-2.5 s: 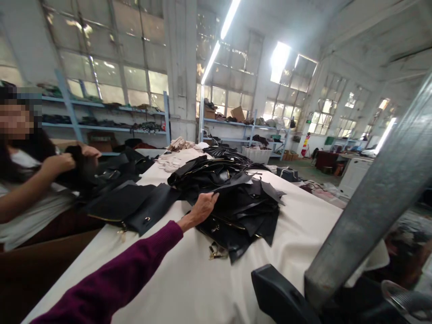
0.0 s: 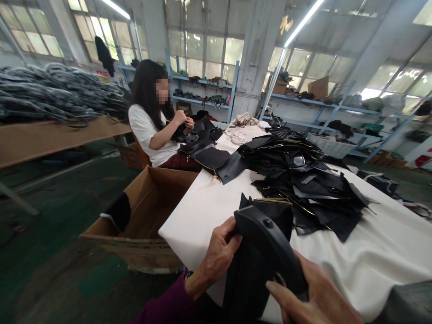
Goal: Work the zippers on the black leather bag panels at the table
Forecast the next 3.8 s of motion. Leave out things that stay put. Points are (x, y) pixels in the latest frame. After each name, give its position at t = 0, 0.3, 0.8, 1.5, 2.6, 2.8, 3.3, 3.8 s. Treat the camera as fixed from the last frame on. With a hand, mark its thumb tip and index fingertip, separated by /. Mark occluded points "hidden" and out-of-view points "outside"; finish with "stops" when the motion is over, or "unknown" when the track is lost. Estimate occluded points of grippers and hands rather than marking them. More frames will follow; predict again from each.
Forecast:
black leather bag panel with gold zipper: (251, 265) (232, 244) (231, 238) (225, 235) (234, 235) (238, 240) (232, 234) (234, 208)
black curved handheld heat tool: (277, 248) (310, 237) (306, 233) (302, 230) (296, 219) (311, 228) (334, 245) (335, 271)
left hand: (244, 232)/(250, 221) (219, 211)/(222, 206) (262, 208)/(257, 210) (257, 210)/(255, 210) (261, 215)/(264, 215) (253, 209)/(255, 204) (262, 205)/(262, 207) (273, 227)/(273, 226)
right hand: (269, 277)/(275, 278) (301, 258)/(308, 271) unknown

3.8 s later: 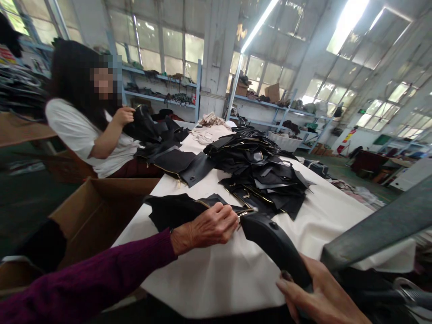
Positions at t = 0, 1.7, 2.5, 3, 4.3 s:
black leather bag panel with gold zipper: (192, 212) (196, 213) (207, 228) (206, 225) (219, 223)
black curved handheld heat tool: (278, 248) (249, 251) (296, 277) (283, 263) (281, 292)
left hand: (231, 222)/(232, 221) (210, 227)/(212, 230) (204, 254)/(217, 250) (204, 254)/(218, 250) (198, 230)/(209, 230)
right hand: (277, 276)/(287, 288) (244, 274)/(250, 277) (292, 306)/outside (281, 284)/(290, 290) outside/(284, 306)

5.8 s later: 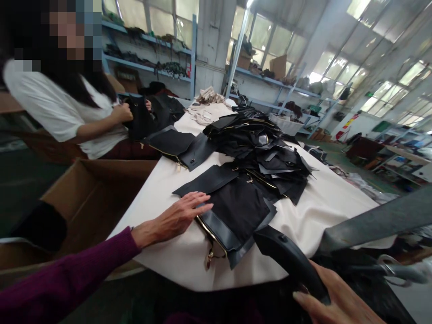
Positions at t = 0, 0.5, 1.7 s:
black leather bag panel with gold zipper: (229, 209) (227, 203) (228, 226)
left hand: (196, 211)/(212, 205) (194, 196)/(192, 202) (203, 209)/(209, 212)

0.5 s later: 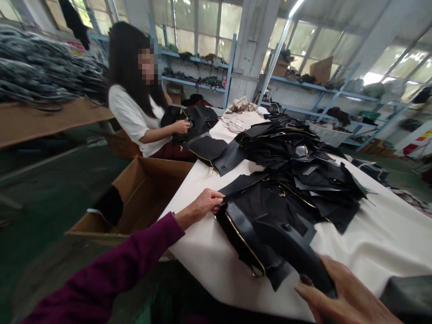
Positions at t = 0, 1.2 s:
black leather bag panel with gold zipper: (260, 216) (259, 242)
left hand: (226, 203)/(224, 209) (234, 218)/(240, 222)

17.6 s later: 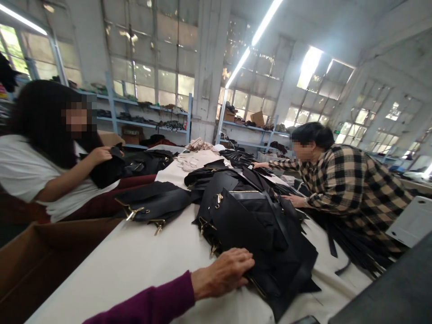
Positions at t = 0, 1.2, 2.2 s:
black leather bag panel with gold zipper: (243, 229) (207, 275) (187, 303)
left hand: (246, 274)/(253, 263) (181, 270)/(190, 268) (170, 235)/(170, 241)

